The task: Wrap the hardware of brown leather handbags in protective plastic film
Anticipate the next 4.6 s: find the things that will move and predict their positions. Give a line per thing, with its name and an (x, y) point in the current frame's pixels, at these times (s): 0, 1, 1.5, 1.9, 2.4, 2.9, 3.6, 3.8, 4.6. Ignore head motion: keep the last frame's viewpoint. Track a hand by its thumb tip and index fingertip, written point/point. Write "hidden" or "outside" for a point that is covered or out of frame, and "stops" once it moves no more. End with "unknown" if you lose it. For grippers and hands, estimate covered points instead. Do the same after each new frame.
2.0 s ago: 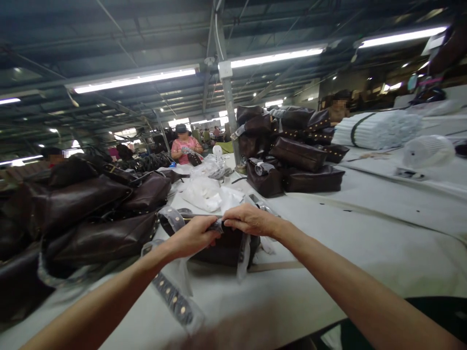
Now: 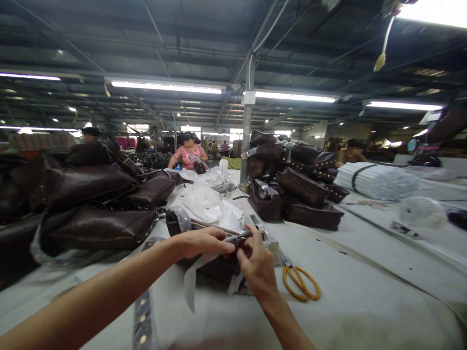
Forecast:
left hand: (236, 251)/(234, 252) (234, 247)/(234, 250) (233, 250)/(234, 251) (239, 251)/(235, 251) (249, 256)/(238, 244) (246, 249)/(243, 242) (254, 250)/(254, 245) (252, 240)/(248, 241) (243, 236)/(235, 236)
right hand: (241, 247)/(242, 230) (257, 246)/(249, 231) (254, 254)/(242, 247) (253, 256)/(247, 255) (252, 258)/(255, 262) (258, 259)/(252, 243) (246, 255)/(253, 236) (249, 251)/(251, 236) (250, 240)/(251, 247)

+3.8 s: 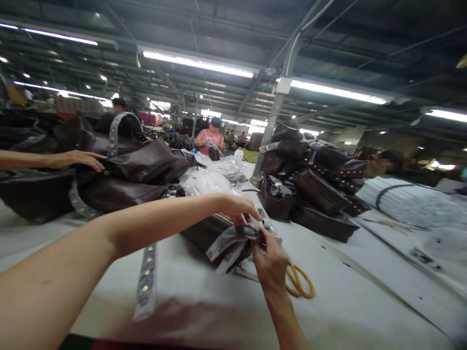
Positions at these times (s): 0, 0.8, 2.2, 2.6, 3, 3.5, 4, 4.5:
brown leather handbag with plastic-wrapped studded straps: (215, 236) (215, 236) (206, 234) (205, 233) (204, 233) (202, 235) (195, 227) (179, 222)
left hand: (260, 228)/(255, 228) (252, 223)/(244, 221) (248, 221)/(244, 220) (254, 219)/(248, 225) (236, 220)/(231, 224) (233, 226)/(227, 224) (175, 226)/(176, 212) (175, 178)/(176, 184)
right hand: (254, 238)/(258, 225) (259, 227)/(257, 235) (244, 223)/(246, 214) (240, 224)/(239, 217) (238, 221)/(238, 214) (239, 226)/(249, 204) (232, 240)/(235, 214) (180, 226)/(198, 205)

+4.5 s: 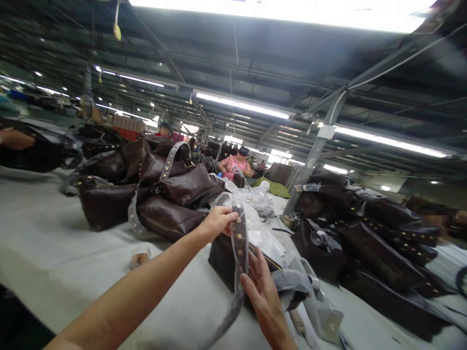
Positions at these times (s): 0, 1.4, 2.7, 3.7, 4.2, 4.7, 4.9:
brown leather handbag with plastic-wrapped studded straps: (241, 267) (259, 286) (244, 274) (244, 277) (240, 254) (239, 268) (246, 280)
left hand: (238, 216)/(238, 222) (253, 265)/(261, 271) (261, 235)/(253, 255) (249, 264)/(245, 256) (243, 284)/(241, 280) (249, 274)/(247, 272) (252, 249)/(251, 256)
right hand: (245, 274)/(256, 249) outside (263, 252)/(254, 252) (262, 253)/(257, 259) unknown

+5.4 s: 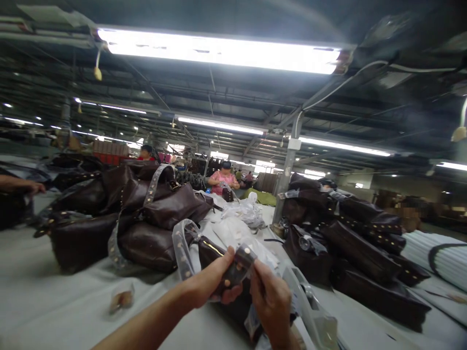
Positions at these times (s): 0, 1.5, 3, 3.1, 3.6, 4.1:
brown leather handbag with plastic-wrapped studded straps: (235, 299) (235, 303) (226, 284) (225, 285) (229, 289) (229, 291)
left hand: (234, 249)/(239, 287) (245, 289)/(248, 272) (252, 227)/(252, 228) (251, 227)/(251, 227) (237, 231)/(244, 230) (248, 234)/(243, 228)

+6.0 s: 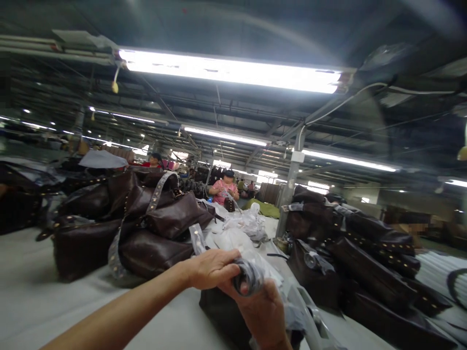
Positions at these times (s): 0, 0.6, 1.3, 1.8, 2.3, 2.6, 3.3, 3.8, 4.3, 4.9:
brown leather handbag with plastic-wrapped studded straps: (230, 311) (230, 310) (234, 303) (234, 315) outside outside (216, 349) outside outside outside
left hand: (238, 269)/(235, 273) (250, 259)/(241, 273) (254, 243)/(252, 243) (251, 248)/(255, 251) (255, 267)/(261, 266) (257, 289)/(265, 284) outside outside outside outside/(255, 343)
right hand: (258, 276)/(247, 281) (273, 272)/(261, 276) (269, 268)/(267, 267) (270, 260)/(271, 255) (274, 273)/(271, 268) (278, 292)/(275, 298) outside outside outside/(251, 340) outside/(254, 349)

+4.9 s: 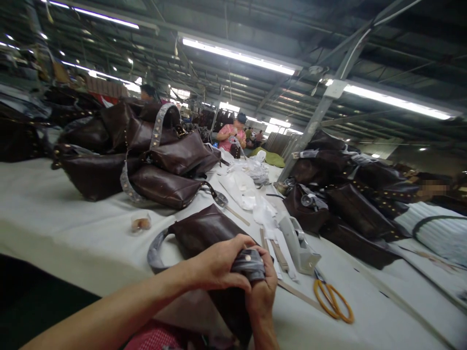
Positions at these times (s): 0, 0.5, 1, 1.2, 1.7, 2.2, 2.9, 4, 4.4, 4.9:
brown leather handbag with plastic-wrapped studded straps: (215, 253) (217, 254) (216, 254) (216, 259) (214, 258) (213, 259) (215, 258) (246, 262) (245, 268) (245, 263)
left hand: (246, 291)/(253, 250) (245, 271)/(253, 249) (251, 271)/(250, 255) (246, 262)/(244, 252) (234, 263)/(240, 248) (231, 265)/(239, 241) (229, 263)/(239, 237) (250, 251)/(256, 240) (252, 249)/(257, 246) (242, 249)/(246, 245)
right hand: (248, 267)/(250, 252) (255, 258)/(247, 243) (259, 259)/(257, 248) (254, 255)/(247, 239) (243, 252)/(242, 244) (243, 251)/(240, 233) (241, 250)/(237, 236) (255, 240)/(247, 241) (257, 249)/(249, 234) (247, 244)/(252, 236)

